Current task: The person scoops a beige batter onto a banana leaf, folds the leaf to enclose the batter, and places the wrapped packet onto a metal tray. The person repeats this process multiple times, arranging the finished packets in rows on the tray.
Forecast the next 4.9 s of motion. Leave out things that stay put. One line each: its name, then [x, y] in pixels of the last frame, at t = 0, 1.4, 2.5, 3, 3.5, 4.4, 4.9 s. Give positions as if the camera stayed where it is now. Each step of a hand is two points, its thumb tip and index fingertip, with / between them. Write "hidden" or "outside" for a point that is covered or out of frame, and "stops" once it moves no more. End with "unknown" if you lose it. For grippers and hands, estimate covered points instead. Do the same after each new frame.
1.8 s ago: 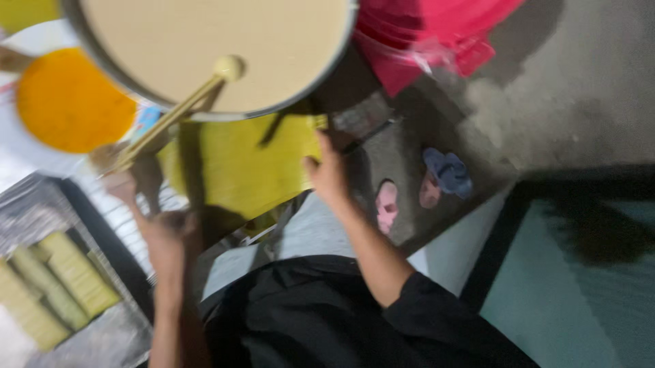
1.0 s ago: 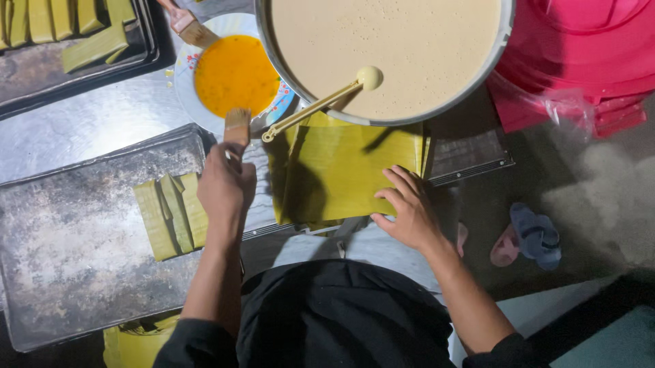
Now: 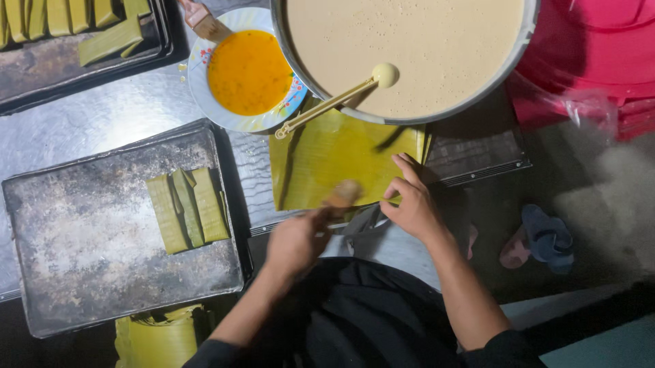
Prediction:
wooden-handled pastry brush: [337, 202] [237, 160] stops
pale yellow plastic scoop: [338, 100] [317, 145] [316, 102] stops
banana leaf wrapper: [350, 162] [350, 162] [350, 175] [351, 162] [355, 180] [347, 174] [360, 169]
left hand: [325, 224]/[326, 208] [287, 152]/[280, 148] [292, 206]/[295, 189] [305, 165]/[307, 151] [373, 207]/[369, 167] [315, 164]/[311, 161] [336, 176]/[327, 163]
right hand: [384, 202]/[393, 199] [385, 202]/[391, 197] [398, 192]/[401, 186] [397, 169]/[395, 157] [396, 189]/[400, 170] [377, 190]/[371, 176] [387, 167]/[384, 154]

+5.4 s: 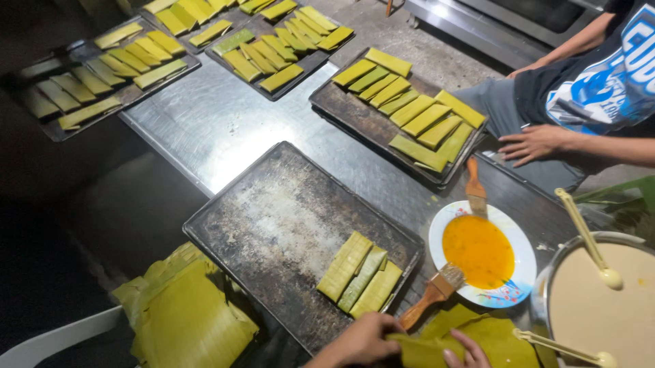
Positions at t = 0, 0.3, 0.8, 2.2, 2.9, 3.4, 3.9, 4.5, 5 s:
banana leaf wrapper: [425, 351] [349, 248] [331, 242] [338, 240] [338, 240] [340, 240] [339, 239] [340, 228] [361, 235]
left hand: [399, 344]/[402, 329] [336, 273]/[334, 259] [324, 275]/[325, 256] [339, 273]/[339, 258] [339, 272]/[339, 258] [339, 273]/[339, 258] [340, 272]/[340, 255] [345, 239]/[342, 227] [342, 236]/[342, 226]
right hand: [435, 341]/[443, 315] [382, 250]/[391, 231] [353, 242]/[358, 233] [355, 248]/[360, 237] [354, 248]/[360, 237] [355, 247]/[363, 241] [355, 245]/[363, 240] [416, 361]/[422, 351] unknown

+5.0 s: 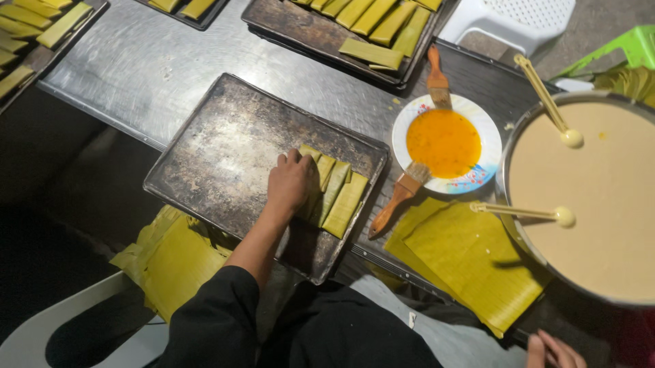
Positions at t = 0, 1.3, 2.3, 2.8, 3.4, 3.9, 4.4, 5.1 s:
wooden-handled pastry brush: [401, 193] [437, 284] [410, 218] [399, 192] stops
pale yellow plastic scoop: [523, 213] [523, 213] [523, 213] [504, 158] [431, 266] [506, 217] stops
banana leaf wrapper: [305, 164] [294, 178] stops
banana leaf wrapper: [474, 261] [474, 261] [474, 261] [474, 261] [474, 261] [467, 283] [456, 275] [465, 285]
left hand: [310, 172]/[307, 162] [419, 297]/[424, 275] [453, 206]/[455, 192] [504, 165]/[488, 163] [428, 267]/[424, 262] [471, 303]/[486, 276] [408, 241]/[421, 234] [429, 290]/[438, 267]

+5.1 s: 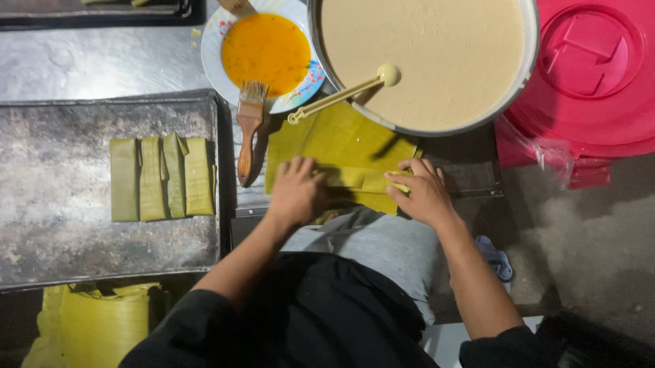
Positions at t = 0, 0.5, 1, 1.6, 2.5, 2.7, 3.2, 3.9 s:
wooden-handled pastry brush: [249, 126] [249, 126] [249, 126] [249, 126] [249, 126] [249, 126] [251, 128] [294, 140]
banana leaf wrapper: [353, 180] [339, 183] [348, 181] [348, 188] [132, 245] [127, 246] [149, 254] [149, 254]
left hand: [327, 203]/[325, 177] [382, 227]/[363, 172] [315, 164]/[307, 159] [331, 189]/[330, 167] [102, 249]/[84, 236] [107, 248]/[101, 241] [236, 182]/[228, 168] [304, 172]/[298, 147]
right hand: [392, 196]/[389, 183] [383, 201]/[383, 187] [384, 199]/[380, 189] [387, 187]/[384, 177] [187, 233]/[184, 224] [180, 234]/[177, 226] [362, 217]/[370, 191] [367, 215]/[373, 202]

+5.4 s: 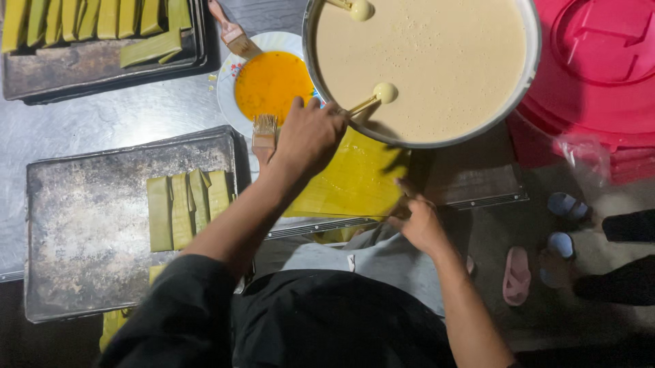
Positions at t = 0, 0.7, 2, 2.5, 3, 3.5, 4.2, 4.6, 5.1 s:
pale yellow plastic scoop: [352, 110] [317, 183] [332, 112] stops
banana leaf wrapper: [343, 179] [343, 179] [354, 181] [359, 181] [351, 182] [357, 190] [370, 192] [274, 201] [124, 208]
left hand: [338, 128]/[336, 118] [307, 184]/[299, 182] [311, 175]/[314, 164] [315, 193]/[319, 188] [403, 240]/[389, 186] [332, 200]/[326, 177] [353, 198]/[342, 181] [233, 225]/[223, 205] [103, 239]/[90, 232]
right hand: [389, 219]/[394, 207] [387, 217]/[392, 211] [398, 191]/[393, 171] [404, 196]/[398, 188] [397, 207]/[409, 196] [392, 208]/[388, 198] [388, 193]/[387, 184] [283, 189]/[278, 162] [108, 183]/[100, 176]

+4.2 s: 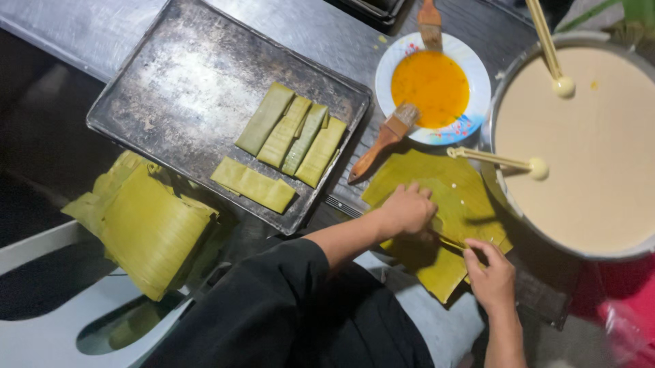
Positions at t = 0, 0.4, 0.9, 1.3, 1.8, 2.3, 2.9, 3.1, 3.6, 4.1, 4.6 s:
wooden-handled pastry brush: [386, 137] [386, 137] [386, 137] [386, 137] [382, 121] [408, 162] [412, 220] [375, 139] [386, 137] [400, 134] [400, 134]
pale yellow plastic scoop: [497, 159] [497, 159] [497, 159] [497, 159] [497, 159] [497, 159] [497, 159] [497, 159] [479, 149] [472, 113] [392, 189]
banana leaf wrapper: [445, 235] [368, 186] [240, 98] [231, 100] stops
left hand: [431, 230]/[431, 209] [327, 182]/[327, 158] [213, 113]/[208, 100] [253, 92]/[246, 75] [370, 146]/[376, 120] [396, 189]/[405, 166] [390, 236]/[404, 218] [361, 169]/[362, 156] [455, 145]/[466, 127] [486, 104]/[468, 99] [384, 185]/[385, 179]
right hand: [467, 249]/[469, 240] [391, 183]/[399, 158] [250, 70]/[248, 59] [348, 172]/[356, 163] [419, 252]/[437, 236] [435, 252]/[444, 246] [436, 251]/[443, 252] stops

